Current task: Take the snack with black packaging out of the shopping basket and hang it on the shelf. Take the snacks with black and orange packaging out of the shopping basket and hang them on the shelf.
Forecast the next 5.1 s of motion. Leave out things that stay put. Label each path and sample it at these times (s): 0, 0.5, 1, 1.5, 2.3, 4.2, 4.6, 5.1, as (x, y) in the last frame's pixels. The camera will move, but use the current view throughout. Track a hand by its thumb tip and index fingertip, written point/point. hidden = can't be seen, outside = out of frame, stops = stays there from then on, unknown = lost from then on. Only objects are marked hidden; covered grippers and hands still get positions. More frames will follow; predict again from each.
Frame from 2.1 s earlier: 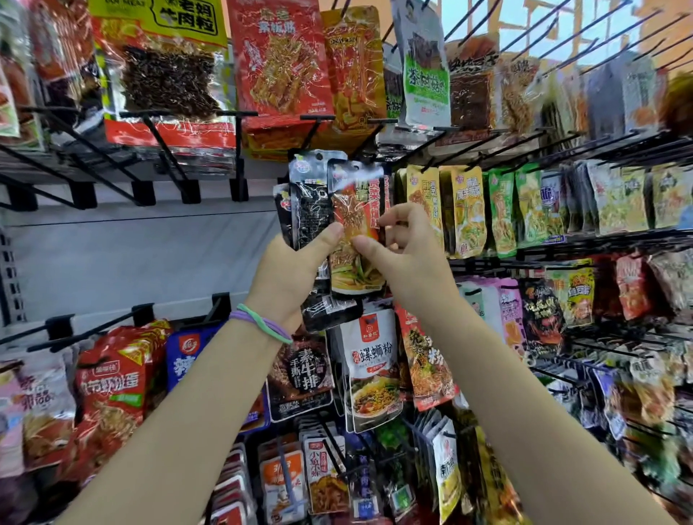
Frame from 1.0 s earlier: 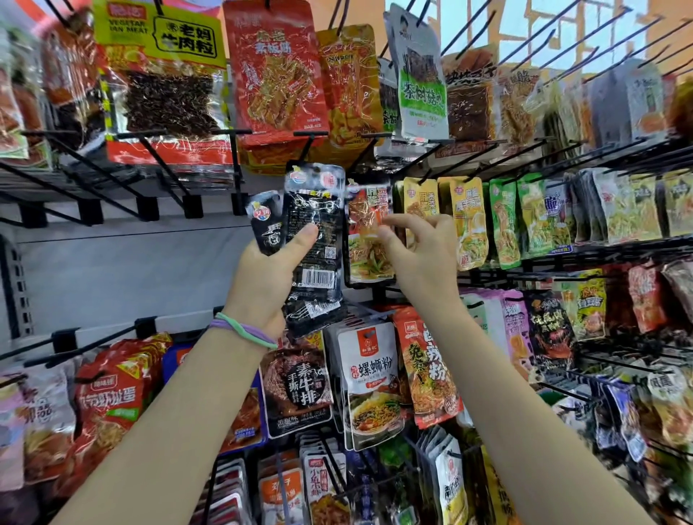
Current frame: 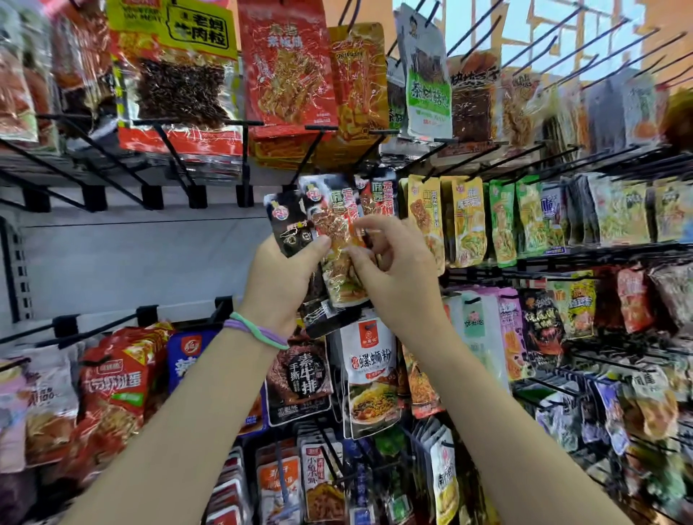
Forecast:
black snack packet: (337, 240) (374, 211) (376, 221) (382, 204) hidden hidden hidden hidden
black snack packet: (295, 240) (316, 257) (324, 252) (350, 219) (382, 224) hidden hidden hidden
left hand: (332, 237)/(328, 237) (336, 211)/(317, 218) (336, 229)/(331, 224) (366, 232)/(366, 219) (366, 207)/(365, 216) outside outside outside
right hand: (354, 246)/(357, 224) (377, 211)/(382, 230) (376, 222)/(386, 235) (354, 246)/(354, 216) (384, 199)/(397, 224) outside outside outside

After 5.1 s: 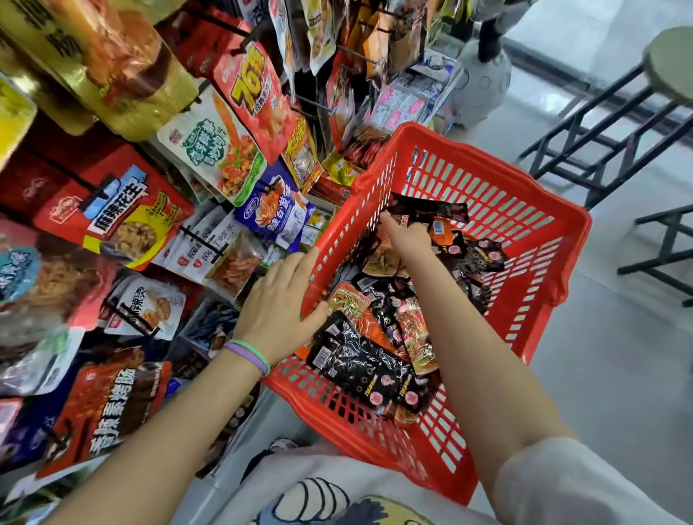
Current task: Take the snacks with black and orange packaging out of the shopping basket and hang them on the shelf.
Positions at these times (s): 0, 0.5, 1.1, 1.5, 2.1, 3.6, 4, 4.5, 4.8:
black snack packet: hidden hidden (366, 291) (362, 330) (381, 308) (343, 264) (144, 69) hidden hidden
black snack packet: hidden hidden hidden (335, 321) (349, 334) (298, 279) outside hidden hidden
black snack packet: hidden hidden (396, 236) (353, 255) (314, 259) (261, 265) outside hidden hidden
left hand: (327, 297)/(310, 246) (324, 297)/(310, 245) (325, 294)/(311, 249) (347, 254)/(340, 250) (303, 244)/(303, 247) (322, 260)/(331, 256) unknown
right hand: (383, 212)/(402, 231) (352, 249)/(371, 248) (363, 281)/(371, 270) (354, 312)/(353, 305) (357, 308)/(387, 272) (325, 276)/(342, 253) outside/(273, 119) unknown

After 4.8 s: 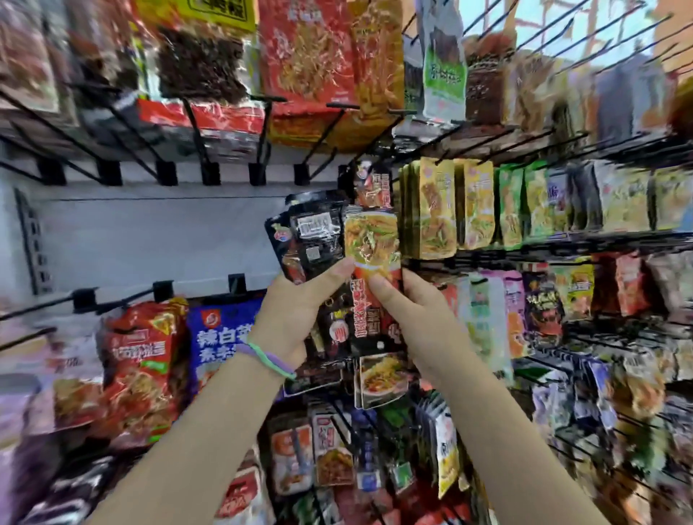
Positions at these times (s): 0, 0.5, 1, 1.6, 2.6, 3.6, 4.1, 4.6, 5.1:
black snack packet: (374, 279) (352, 269) (323, 243) (330, 242) (403, 205) (412, 190) (396, 194) stops
black snack packet: (323, 265) (318, 250) (280, 260) (349, 291) (339, 213) (349, 216) (357, 214) (354, 203) (369, 218)
black snack packet: (288, 249) (276, 256) (238, 214) (293, 205) (292, 209) (299, 208) (307, 204) (320, 220) (324, 216)
left hand: (369, 256)/(354, 259) (324, 239)/(300, 270) (304, 234)/(286, 225) (341, 251)/(335, 247) (342, 210)/(315, 228) (348, 209)/(318, 215) (369, 204)/(335, 213) (342, 204)/(338, 212) (357, 212)/(356, 210)
right hand: (366, 273)/(359, 274) (354, 270)/(345, 271) (349, 252)/(346, 255) (343, 228)/(343, 215) (393, 217)/(393, 221) (409, 196)/(410, 198) (409, 196)/(420, 201) (356, 223)/(356, 204) (365, 224)/(364, 220)

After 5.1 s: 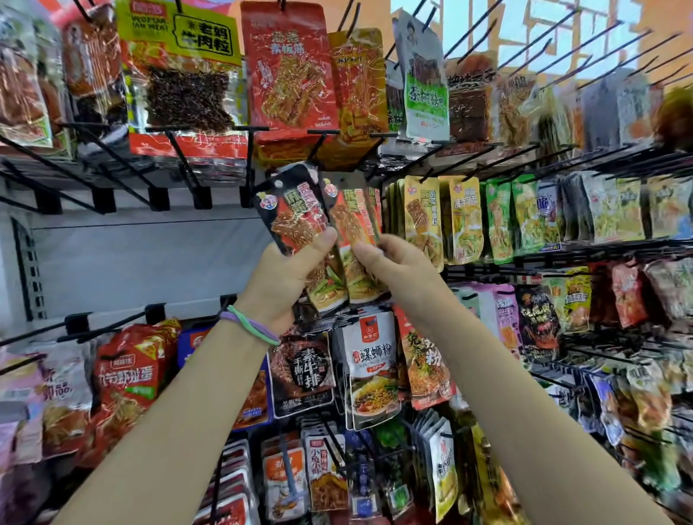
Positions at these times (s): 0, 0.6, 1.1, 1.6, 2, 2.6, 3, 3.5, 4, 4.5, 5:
black snack packet: (353, 240) (379, 217) (384, 216) (377, 207) hidden hidden hidden hidden hidden hidden hidden
black snack packet: (306, 240) (321, 236) (328, 234) (335, 228) (378, 220) (378, 220) (377, 212) (374, 200) hidden hidden hidden
black snack packet: hidden hidden (290, 219) (292, 211) (313, 222) (317, 222) (366, 230) (339, 230) (380, 213) (378, 220) (382, 213)
black snack packet: hidden hidden hidden hidden (324, 287) (306, 272) (316, 252) (304, 220) (308, 238) (320, 239) (359, 234)
left hand: (340, 235)/(341, 232) (341, 227)/(330, 241) (351, 231)/(335, 230) (360, 215)/(339, 225) (336, 222)/(332, 229) (332, 215)/(289, 224) (341, 229)/(327, 234) (342, 217)/(338, 222) (321, 205)/(314, 225) (338, 223)/(331, 232) (344, 230)/(351, 216)
right hand: (349, 246)/(351, 241) (384, 203)/(399, 207) (387, 197)/(399, 198) (356, 232)/(363, 237) (381, 217)/(384, 240) (381, 219)/(400, 220) (366, 226)/(364, 233) (351, 238)/(345, 220) (389, 215)/(390, 244) (377, 230)/(401, 229) (361, 242)/(366, 243)

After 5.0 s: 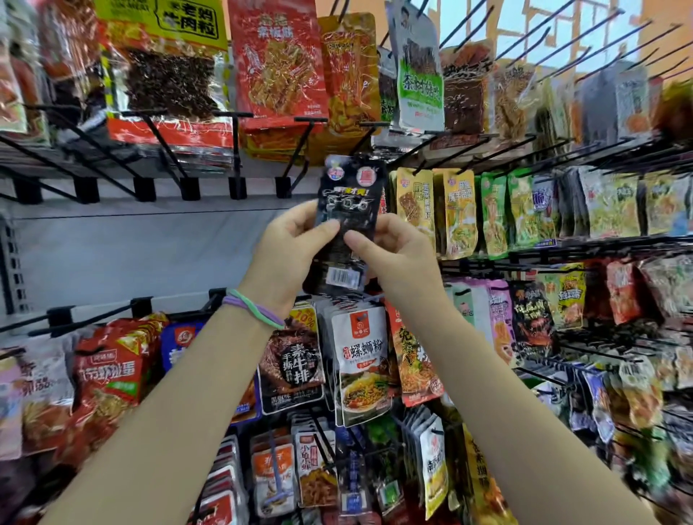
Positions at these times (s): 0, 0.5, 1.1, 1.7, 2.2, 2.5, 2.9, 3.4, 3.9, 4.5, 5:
black snack packet: (346, 225) (346, 213) (376, 209) (355, 223) (364, 228) hidden hidden hidden hidden hidden hidden
left hand: (332, 222)/(339, 207) (339, 208)/(350, 212) (362, 198)/(358, 209) (343, 227)/(340, 190) (493, 348)/(492, 329) outside outside outside outside outside outside
right hand: (349, 234)/(355, 236) (381, 204)/(378, 205) (387, 196)/(386, 217) (359, 231)/(367, 194) (535, 362)/(528, 350) outside outside outside outside outside outside

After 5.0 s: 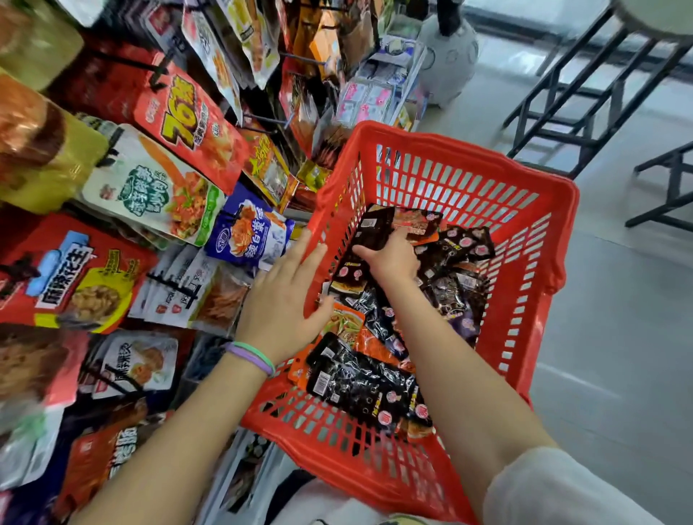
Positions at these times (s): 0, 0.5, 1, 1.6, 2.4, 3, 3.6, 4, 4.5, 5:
bunch of black and orange snack packets: (368, 247) (369, 240) (381, 246) (371, 253) (387, 263) (326, 355) (327, 349) (315, 348) (130, 403) hidden
left hand: (331, 294)/(321, 247) (331, 293)/(321, 246) (331, 295)/(321, 242) (330, 289)/(319, 239) (365, 297)/(350, 260) (287, 316)/(310, 304) (286, 316)/(281, 304) (335, 358)/(318, 321) (156, 332)/(182, 338) unknown
right hand: (357, 244)/(396, 237) (369, 245)/(374, 248) (374, 247)/(409, 223) (358, 265)/(380, 249) (376, 263)/(383, 237) (349, 333)/(356, 280) (363, 328)/(373, 309) (334, 304)/(366, 300) (222, 348)/(224, 308) unknown

